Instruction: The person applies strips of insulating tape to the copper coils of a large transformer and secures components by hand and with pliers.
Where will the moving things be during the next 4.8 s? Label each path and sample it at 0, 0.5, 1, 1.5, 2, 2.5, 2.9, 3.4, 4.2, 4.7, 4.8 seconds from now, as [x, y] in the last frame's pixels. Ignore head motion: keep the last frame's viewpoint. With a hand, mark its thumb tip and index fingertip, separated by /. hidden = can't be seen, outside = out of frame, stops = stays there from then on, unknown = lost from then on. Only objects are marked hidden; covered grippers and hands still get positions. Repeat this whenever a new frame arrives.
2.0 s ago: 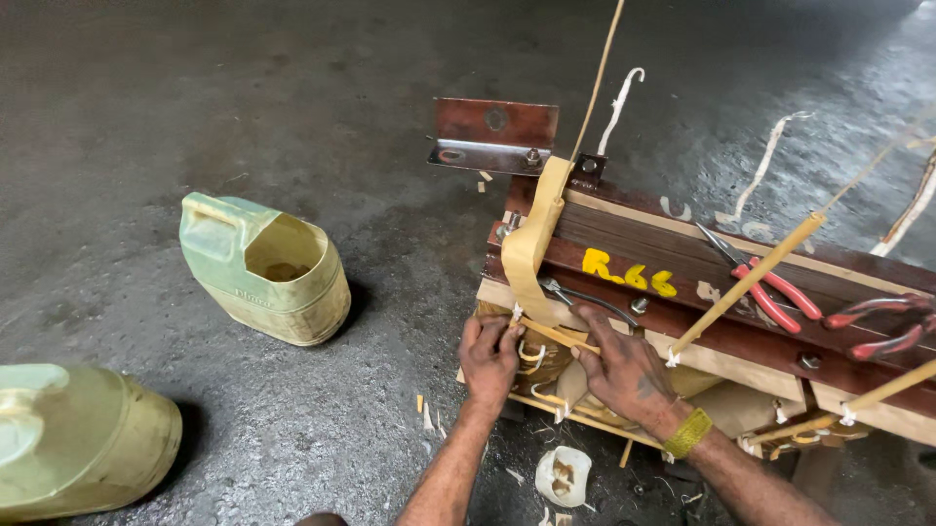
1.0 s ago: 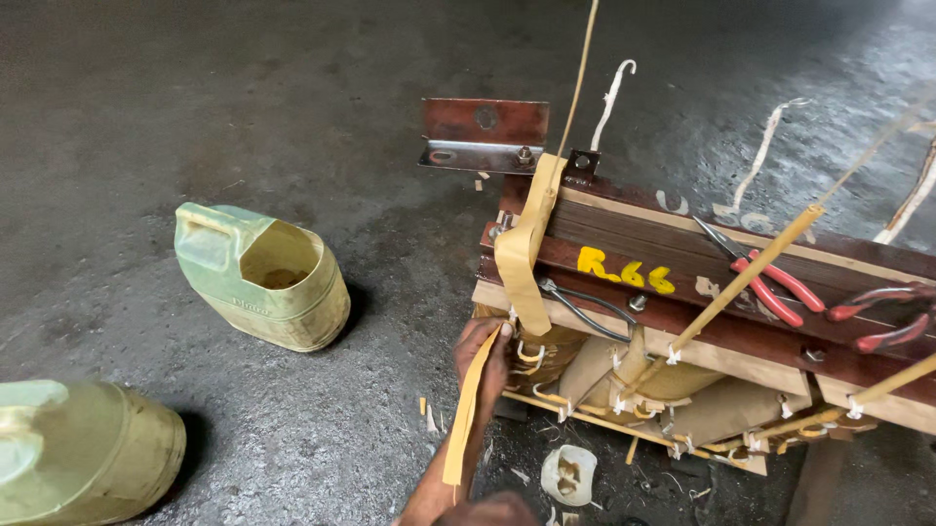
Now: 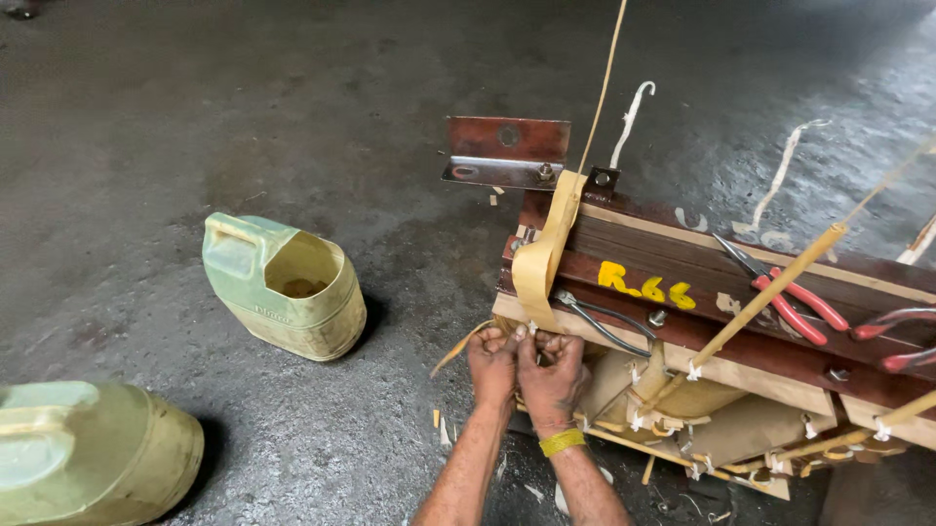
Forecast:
short narrow strip of tan insulating paper tape: [459, 346] [470, 324] [478, 304] [490, 310] [518, 325] [543, 350] [550, 358] [488, 367] [460, 276] [469, 300] [466, 284]
left hand: [518, 330]/[508, 328] [519, 348]/[526, 327] [527, 349]/[533, 331] [524, 351]/[536, 331] [521, 341]/[532, 340] [520, 341]/[533, 329] [526, 340]/[527, 325] [522, 364]/[522, 352] [510, 336]/[511, 329] [495, 343]/[488, 319] [504, 340]/[491, 308]
right hand: [525, 336]/[547, 345] [526, 334]/[548, 339] [541, 349]/[551, 325] [534, 347]/[549, 321] [542, 351]/[559, 325] [544, 367]/[559, 328] [571, 390]/[577, 349] [460, 426]/[457, 377] [521, 338]/[538, 334] stops

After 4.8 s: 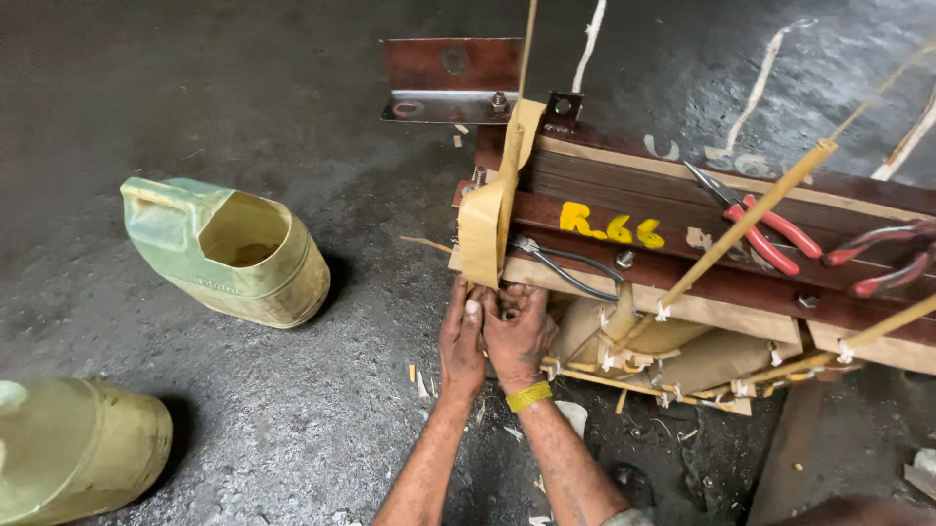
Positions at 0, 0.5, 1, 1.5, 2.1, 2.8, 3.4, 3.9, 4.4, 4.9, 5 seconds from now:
short narrow strip of tan insulating paper tape: [429, 244] [437, 279] [506, 310] [489, 304] [429, 324] [400, 282] [477, 296] [480, 301] [489, 301] [501, 300] [507, 295]
left hand: [475, 301]/[459, 268] [505, 308]/[470, 261] [496, 308]/[467, 259] [500, 314]/[487, 294] [478, 296]/[483, 290] [464, 302]/[460, 290] [467, 296]/[474, 291] [489, 305]/[491, 300] [490, 308]/[499, 301] [496, 308]/[505, 287] [499, 309]/[503, 285]
right hand: [488, 293]/[514, 294] [525, 321]/[532, 293] [509, 320]/[506, 292] [486, 362]/[489, 330] [467, 389]/[476, 364] [480, 316]/[506, 306] [486, 333]/[505, 314] [500, 347]/[508, 314] [509, 317]/[508, 292] [511, 314]/[517, 280] [519, 309]/[524, 279]

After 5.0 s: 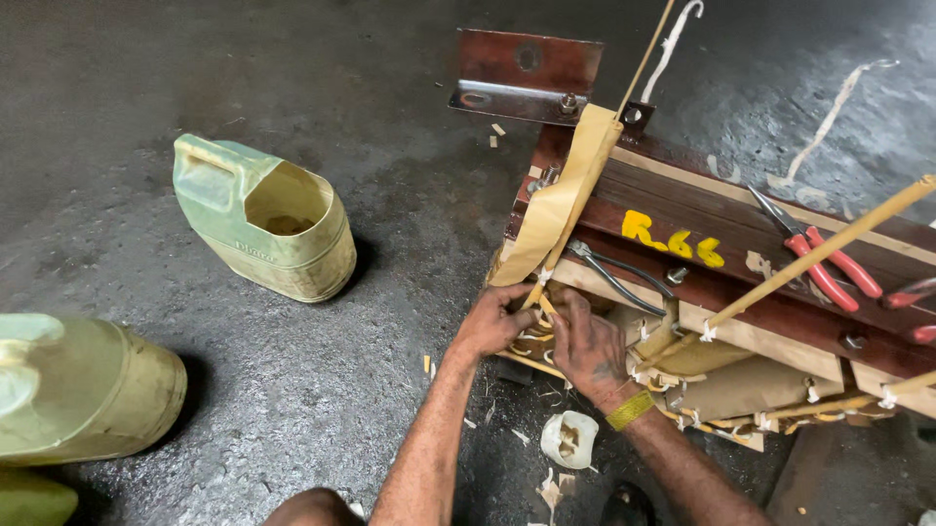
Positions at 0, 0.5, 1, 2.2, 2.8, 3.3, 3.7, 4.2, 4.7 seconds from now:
short narrow strip of tan insulating paper tape: [546, 304] [536, 310] [543, 324] hidden hidden hidden hidden [532, 411] [501, 377]
left hand: [535, 317]/[540, 293] [538, 313]/[539, 293] [536, 317]/[537, 302] [544, 317]/[540, 299] [518, 321]/[516, 315] [508, 327]/[508, 309] [539, 318]/[533, 308] [526, 303]/[522, 302] [509, 312]/[515, 295]
right hand: [557, 319]/[567, 291] [550, 321]/[551, 304] [558, 331]/[572, 315] [576, 438]/[578, 406] [562, 501]/[555, 469] [552, 480]/[550, 469] [538, 467]/[542, 426] [528, 402]/[550, 360] [507, 372]/[517, 312]

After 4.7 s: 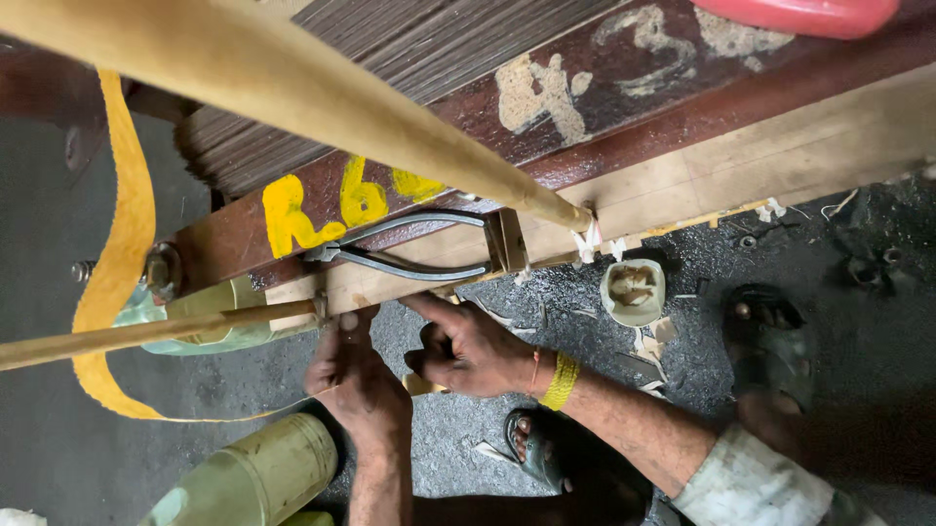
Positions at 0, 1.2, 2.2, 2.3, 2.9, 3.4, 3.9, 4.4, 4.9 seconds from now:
short narrow strip of tan insulating paper tape: [420, 384] hidden [434, 418] [426, 411] [540, 421] [616, 444] [514, 449] [519, 451] [550, 432]
left hand: [356, 332]/[355, 299] [354, 309]/[362, 298] [317, 342]/[336, 294] [324, 336]/[339, 295] [388, 291]/[382, 288] [432, 347]/[431, 319] [501, 431]/[506, 403] [490, 418]/[504, 393] [543, 407]/[561, 382]
right hand: [429, 367]/[396, 291] [444, 341]/[402, 284] [431, 393]/[410, 322] [419, 389]/[402, 310] [571, 447]/[534, 357] [649, 468]/[642, 370] [631, 402]/[609, 337] [624, 335]/[615, 313] [621, 326]/[616, 309]

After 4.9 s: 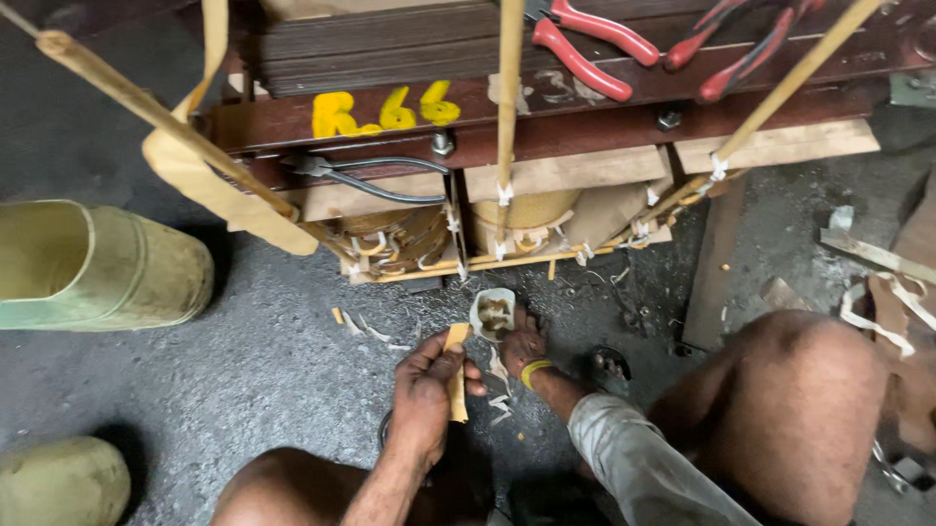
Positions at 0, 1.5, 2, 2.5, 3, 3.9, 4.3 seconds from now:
short narrow strip of tan insulating paper tape: [456, 373] [564, 294] [605, 241] [586, 224] [578, 214] [555, 176] [542, 184]
left hand: [457, 348]/[472, 335] [552, 277]/[549, 264] [567, 193]/[528, 165] [534, 186]/[518, 166] [536, 185]/[513, 170] [535, 210]/[508, 174] [539, 193]/[527, 167]
right hand: [501, 346]/[499, 333] [560, 288]/[549, 256] [606, 236]/[597, 232] [586, 219]/[581, 212] [581, 212]/[580, 205] [572, 183]/[571, 171] [537, 182]/[539, 189]

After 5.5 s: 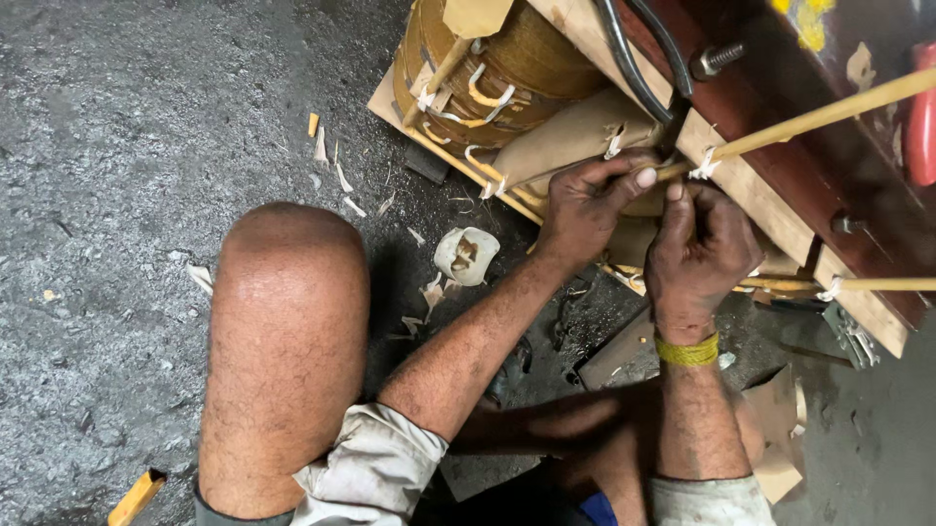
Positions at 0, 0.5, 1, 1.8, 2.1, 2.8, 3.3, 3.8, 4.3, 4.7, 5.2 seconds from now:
short narrow strip of tan insulating paper tape: [658, 175] [675, 195] [674, 194] [664, 182] [650, 172] [598, 165] [635, 142] [643, 130] [645, 172] [640, 178] [642, 194]
left hand: [645, 181]/[649, 165] [644, 192]/[651, 174] [643, 173]/[642, 147] [649, 171]/[641, 150] [635, 167]/[642, 147] [622, 173]/[626, 159] [632, 160]/[637, 168] [608, 194]/[626, 137] [624, 189]/[652, 134] [633, 183]/[643, 123] [627, 185]/[643, 111]
right hand: [682, 187]/[685, 194] [671, 206]/[671, 194] [676, 204]/[674, 196] [675, 200]/[680, 195] [647, 200]/[651, 197] [647, 211]/[650, 200] [649, 172]/[642, 178] [647, 172]/[648, 198] [646, 199]/[645, 174] [663, 201]/[671, 176] [634, 208]/[660, 200]

